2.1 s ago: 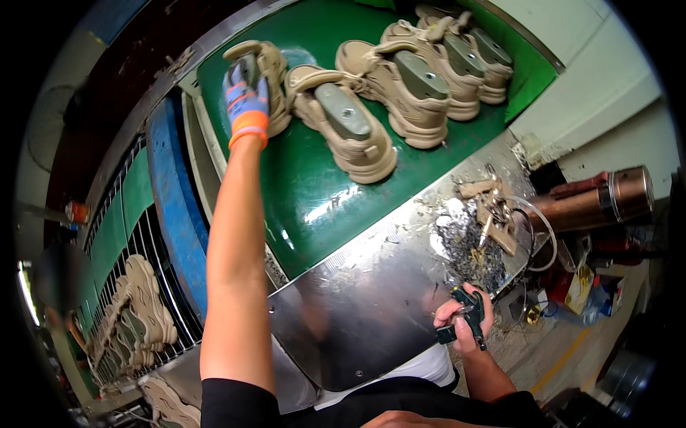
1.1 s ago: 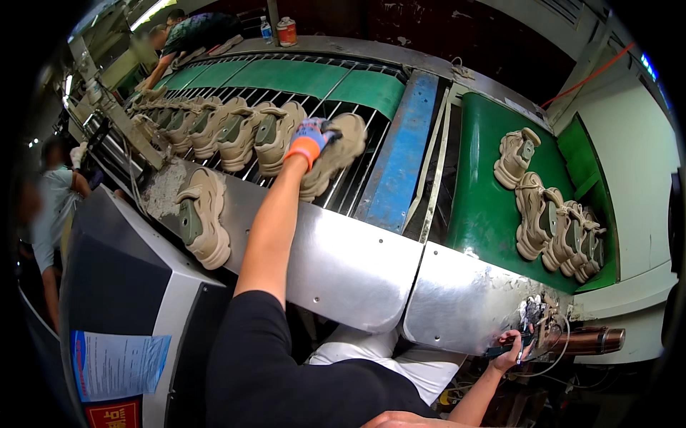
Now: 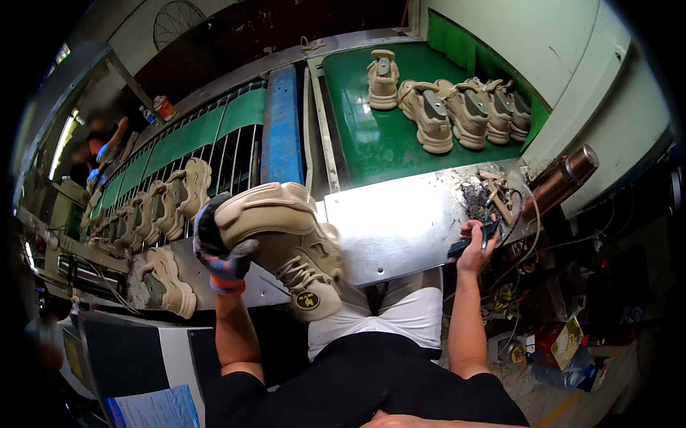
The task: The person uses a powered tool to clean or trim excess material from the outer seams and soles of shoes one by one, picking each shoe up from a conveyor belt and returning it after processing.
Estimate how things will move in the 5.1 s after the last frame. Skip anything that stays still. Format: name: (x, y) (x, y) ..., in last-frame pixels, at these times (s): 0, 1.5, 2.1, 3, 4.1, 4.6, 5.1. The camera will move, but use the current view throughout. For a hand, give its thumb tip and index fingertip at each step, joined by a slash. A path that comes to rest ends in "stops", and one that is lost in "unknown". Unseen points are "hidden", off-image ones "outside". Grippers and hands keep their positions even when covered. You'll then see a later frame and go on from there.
dark green pneumatic tool with hose: (477, 238) (359, 273) (357, 267) (340, 274) (394, 278) (410, 243) (470, 233)
beige sneaker on green last: (281, 241) (291, 223) (267, 251) (293, 260) (321, 236) (312, 231) (319, 242)
left hand: (267, 243)/(234, 196) (244, 172)/(253, 150) (208, 239)/(220, 227) (276, 304)/(301, 305) (350, 244)/(394, 263) (341, 271)/(346, 250) (283, 286)/(271, 256)
right hand: (478, 226)/(491, 216) (350, 280)/(346, 257) (348, 269)/(340, 251) (330, 277)/(326, 260) (381, 280)/(387, 259) (404, 245)/(402, 229) (462, 231)/(465, 214)

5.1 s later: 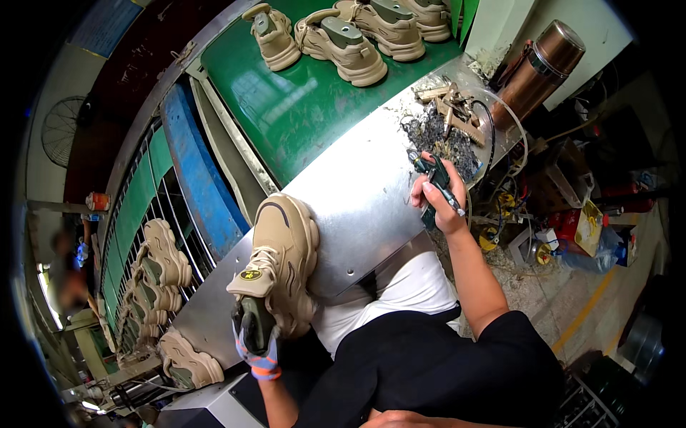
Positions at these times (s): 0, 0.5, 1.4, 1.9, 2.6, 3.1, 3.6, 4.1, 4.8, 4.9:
dark green pneumatic tool with hose: (437, 180) (430, 182) (451, 175) (444, 174) (442, 174) (335, 297) (290, 258) (314, 265) (302, 269) (302, 267)
beige sneaker on green last: (279, 265) (300, 86) (284, 60) stops
beige sneaker on green last: (164, 255) (164, 255) (178, 244) (245, 242) (236, 284) (233, 294) (224, 269) (221, 256) (221, 263) (224, 261)
left hand: (271, 327)/(241, 310) (327, 76)/(299, 61) (178, 269)/(172, 263) (242, 299)/(216, 274) (187, 282)/(145, 236) (223, 305)/(155, 237) (183, 259)/(144, 208) (146, 250)/(141, 215) (145, 255)/(141, 222) (146, 253)/(141, 221)
right hand: (426, 183)/(421, 157) (423, 188)/(421, 160) (440, 172)/(442, 144) (432, 176)/(432, 149) (432, 171)/(435, 147) (327, 308)/(297, 271) (279, 272)/(254, 242) (309, 279)/(293, 255) (296, 278)/(269, 254) (292, 277)/(269, 255)

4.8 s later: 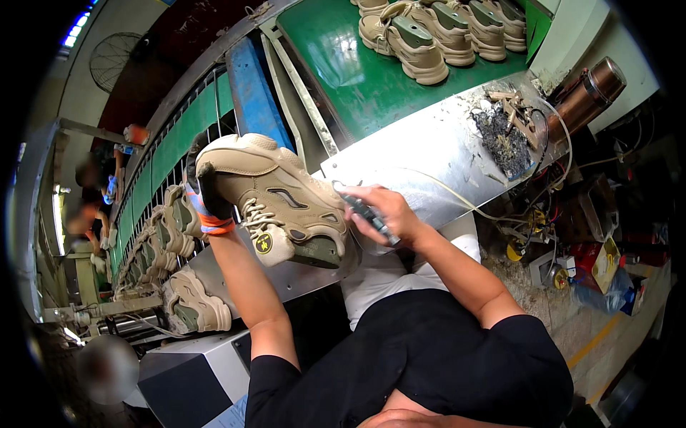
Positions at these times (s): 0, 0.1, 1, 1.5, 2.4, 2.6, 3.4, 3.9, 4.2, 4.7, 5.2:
dark green pneumatic tool with hose: (367, 213) (370, 209) (381, 215) (345, 222) (360, 253) (373, 259) (383, 252) (505, 167) (506, 169) (492, 171) (502, 172)
beige sneaker on green last: (274, 198) (277, 197) (279, 202) (274, 241) (294, 241) (297, 243) (298, 242) (297, 244) (317, 237) (341, 46) (358, 21)
left hand: (203, 164)/(203, 136) (204, 163)/(204, 136) (196, 180)/(206, 160) (232, 280)/(243, 266) (297, 289)/(327, 277) (304, 284)/(341, 272) (341, 230)/(383, 232) (237, 288)/(216, 267) (305, 296)/(274, 276) (331, 36)/(306, 27) (434, 83)/(436, 80)
right hand: (356, 223)/(340, 190) (356, 219)/(341, 190) (371, 225)/(353, 204) (336, 229)/(329, 210) (348, 263)/(335, 246) (363, 271)/(349, 254) (373, 256)/(367, 232) (496, 162)/(500, 145) (497, 163)/(500, 145) (483, 170)/(486, 146) (491, 171)/(497, 149)

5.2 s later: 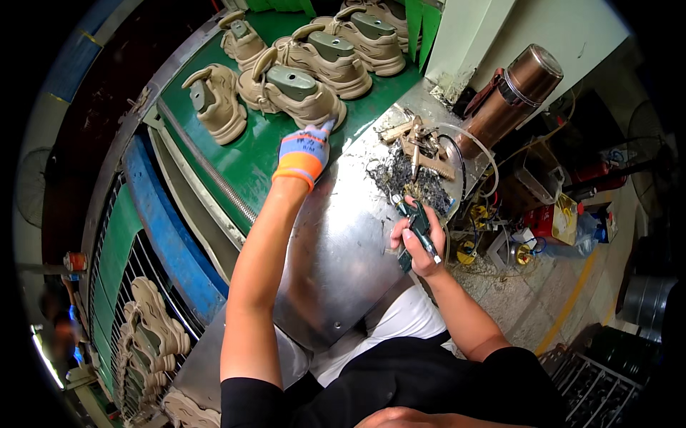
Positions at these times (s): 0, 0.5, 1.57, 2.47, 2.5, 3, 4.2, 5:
dark green pneumatic tool with hose: (418, 227) (430, 220) (415, 215) (351, 370) (335, 381) (302, 342) (298, 333) (309, 342)
beige sneaker on green last: (158, 318) (158, 318) (230, 353) (253, 410) (251, 409) (233, 385) (236, 341) (246, 340)
left hand: (319, 141)/(321, 133) (197, 305)/(172, 296) (282, 321)/(269, 290) (244, 398)/(174, 340) (243, 397)/(174, 338) (194, 361)/(155, 310) (204, 390)/(209, 371) (273, 384)/(303, 364)
right hand: (406, 233)/(407, 201) (419, 214)/(420, 182) (404, 218)/(404, 186) (345, 376)/(316, 354) (333, 385)/(300, 370) (296, 351)/(266, 330) (292, 345)/(277, 327) (302, 354)/(288, 339)

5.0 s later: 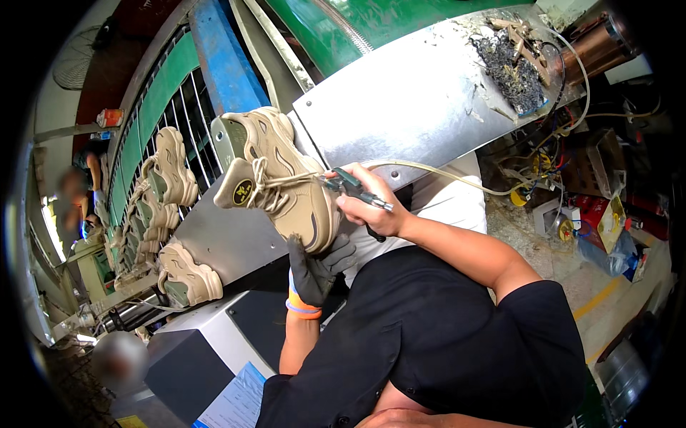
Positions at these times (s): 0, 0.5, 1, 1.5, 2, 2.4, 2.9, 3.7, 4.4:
dark green pneumatic tool with hose: (354, 189) (407, 180) (395, 170) (326, 105) (417, 123) (399, 111) (512, 119) (411, 182) (502, 134)
beige sneaker on green last: (277, 180) (282, 174) (281, 174) (286, 182) (349, 142) (343, 132) (343, 132) (352, 139) (302, 182)
left hand: (288, 238)/(330, 226) (332, 182)/(394, 185) (371, 159)/(389, 153) (259, 253)/(272, 224) (337, 152)/(314, 105) (337, 137)/(314, 100) (330, 127)/(306, 94) (336, 126)/(309, 95) (319, 260)/(321, 243)
right hand: (341, 201)/(329, 179) (391, 193)/(377, 169) (380, 177)/(375, 149) (311, 107)/(304, 98) (399, 161)/(394, 104) (387, 148)/(381, 93) (495, 112)/(507, 91) (397, 182)/(394, 147) (494, 124)/(495, 98)

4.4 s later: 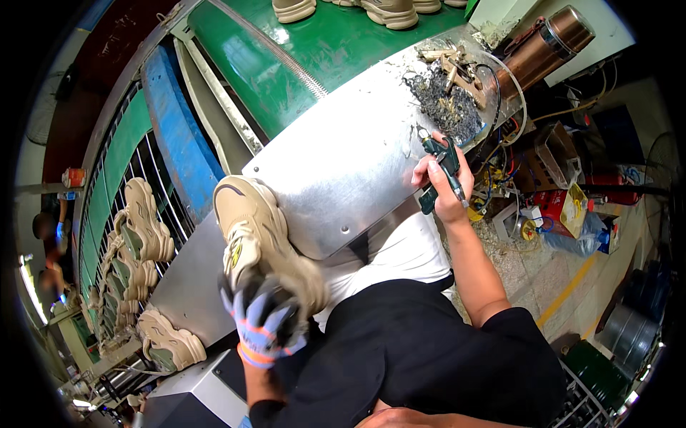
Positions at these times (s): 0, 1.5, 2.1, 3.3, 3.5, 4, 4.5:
dark green pneumatic tool with hose: (444, 168) (432, 150) (428, 145) (230, 239) (263, 220) (314, 239) (297, 234)
beige sneaker on green last: (263, 246) (253, 13) stops
beige sneaker on green last: (146, 221) (154, 225) (238, 238) (230, 224) (224, 219) (219, 218) (215, 245)
left hand: (291, 314)/(289, 300) (136, 213)/(124, 220) (259, 285)/(244, 273) (177, 256)/(127, 200) (160, 245)/(127, 189) (127, 241)/(126, 191) (161, 290)/(165, 265)
right hand: (435, 160)/(433, 134) (422, 150)/(428, 121) (419, 143)/(423, 117) (231, 255)/(178, 226) (259, 238)/(223, 206) (305, 253)/(283, 233) (287, 244)/(271, 222)

